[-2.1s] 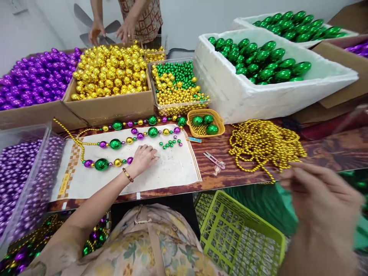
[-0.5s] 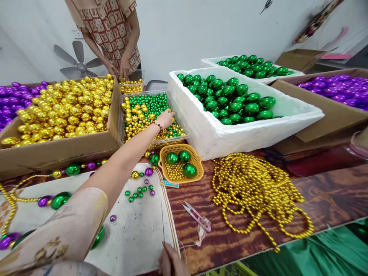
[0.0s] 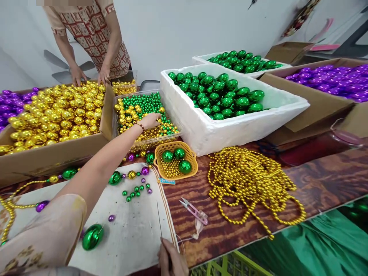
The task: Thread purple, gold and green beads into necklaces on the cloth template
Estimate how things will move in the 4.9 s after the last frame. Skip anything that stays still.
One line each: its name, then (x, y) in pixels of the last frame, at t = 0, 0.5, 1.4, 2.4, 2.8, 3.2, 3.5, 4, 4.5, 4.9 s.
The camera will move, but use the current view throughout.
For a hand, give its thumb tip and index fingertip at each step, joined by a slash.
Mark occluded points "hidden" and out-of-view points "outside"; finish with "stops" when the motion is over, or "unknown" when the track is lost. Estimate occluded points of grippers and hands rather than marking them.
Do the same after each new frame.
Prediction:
long beading needle with thread: (159, 221) (159, 220) (120, 251) (129, 240) (131, 229) (130, 230) (120, 242) (141, 236) (147, 225) (138, 254)
large gold bead: hidden (138, 123) outside (85, 274) outside outside outside outside (105, 275) (102, 249)
left hand: (158, 124)/(160, 119) (139, 125)/(139, 125) outside/(91, 274) outside/(93, 258) outside/(107, 260) outside/(107, 265) outside/(105, 273) outside/(113, 266) outside/(117, 255) (96, 248)/(110, 233)
right hand: (163, 247)/(159, 240) (162, 247)/(158, 238) (123, 267)/(126, 257) (129, 257)/(129, 253) (131, 249)/(132, 245) (132, 246)/(133, 242) (123, 261)/(126, 255) (137, 245)/(139, 240) (146, 232)/(147, 228) (135, 265)/(138, 255)

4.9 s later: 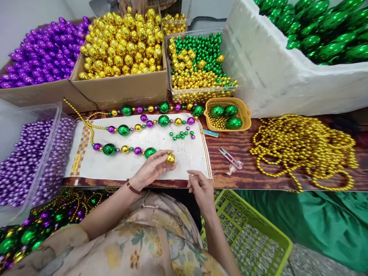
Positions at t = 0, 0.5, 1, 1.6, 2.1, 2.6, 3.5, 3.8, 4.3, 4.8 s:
long beading needle with thread: (189, 171) (187, 171) (192, 166) (189, 164) (188, 170) (178, 162) stops
large gold bead: (170, 159) (147, 143) (178, 171) (175, 172) (159, 137) (166, 135) (168, 135) (170, 137) (175, 142) (172, 141)
left hand: (169, 156)/(172, 152) (146, 142)/(148, 136) (178, 169)/(182, 163) (179, 171)/(179, 165) (158, 132)/(157, 132) (164, 131)/(166, 132) (164, 129)/(165, 133) (167, 132)/(171, 132) (170, 139)/(177, 135) (173, 140)/(175, 134)
right hand: (189, 174)/(187, 172) (189, 176)/(186, 174) (195, 178)/(192, 176) (193, 177)/(190, 176) (191, 177)/(188, 175) (186, 181)/(181, 177) (183, 179)/(178, 176) (183, 178)/(178, 175) (183, 175)/(178, 172) (183, 174)/(178, 172)

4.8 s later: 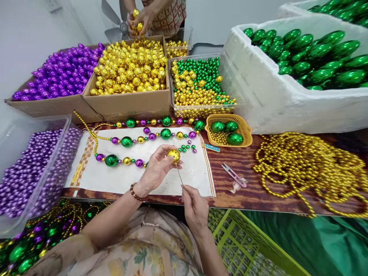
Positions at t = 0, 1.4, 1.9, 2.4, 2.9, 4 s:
long beading needle with thread: (180, 176) (184, 171) (202, 164) (198, 166) (187, 168) (187, 164)
large gold bead: (174, 156) (183, 164) (202, 175) (199, 178) (191, 179) (188, 171)
small green bead: hidden hidden hidden hidden (178, 146) (187, 159)
left hand: (174, 155)/(177, 149) (182, 163)/(183, 156) (177, 153)/(180, 154) (180, 149)/(182, 150) (178, 144)/(182, 144) (189, 159)/(188, 155)
right hand: (184, 190)/(180, 187) (183, 180)/(177, 175) (201, 183)/(200, 184) (200, 186)/(197, 187) (195, 189)/(192, 190) (188, 180)/(186, 180)

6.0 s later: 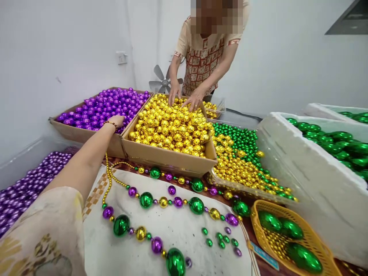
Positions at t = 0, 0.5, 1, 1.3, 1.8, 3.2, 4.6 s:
large purple bead: hidden hidden (158, 173) outside outside outside outside
left hand: (128, 124)/(125, 124) (123, 117)/(120, 117) (155, 169)/(160, 163) outside/(225, 250) (236, 273)/(231, 249) outside outside

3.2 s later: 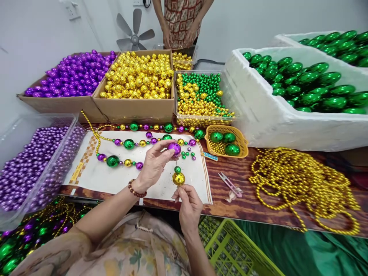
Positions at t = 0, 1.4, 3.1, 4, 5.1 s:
long beading needle with thread: (177, 163) (207, 165) hidden (217, 188) (207, 171)
large gold bead: (179, 179) (183, 178) hidden (169, 166) (169, 166)
small green bead: (178, 169) (189, 173) hidden (176, 167) (176, 167)
large purple bead: (174, 150) (198, 168) (184, 169) stops
left hand: (175, 151)/(175, 142) (202, 162)/(201, 167) (182, 174)/(185, 170) (205, 104)/(206, 104) (207, 146)/(207, 145)
right hand: (182, 187)/(179, 190) (205, 174)/(201, 172) outside (225, 196)/(219, 193) (211, 188)/(204, 182)

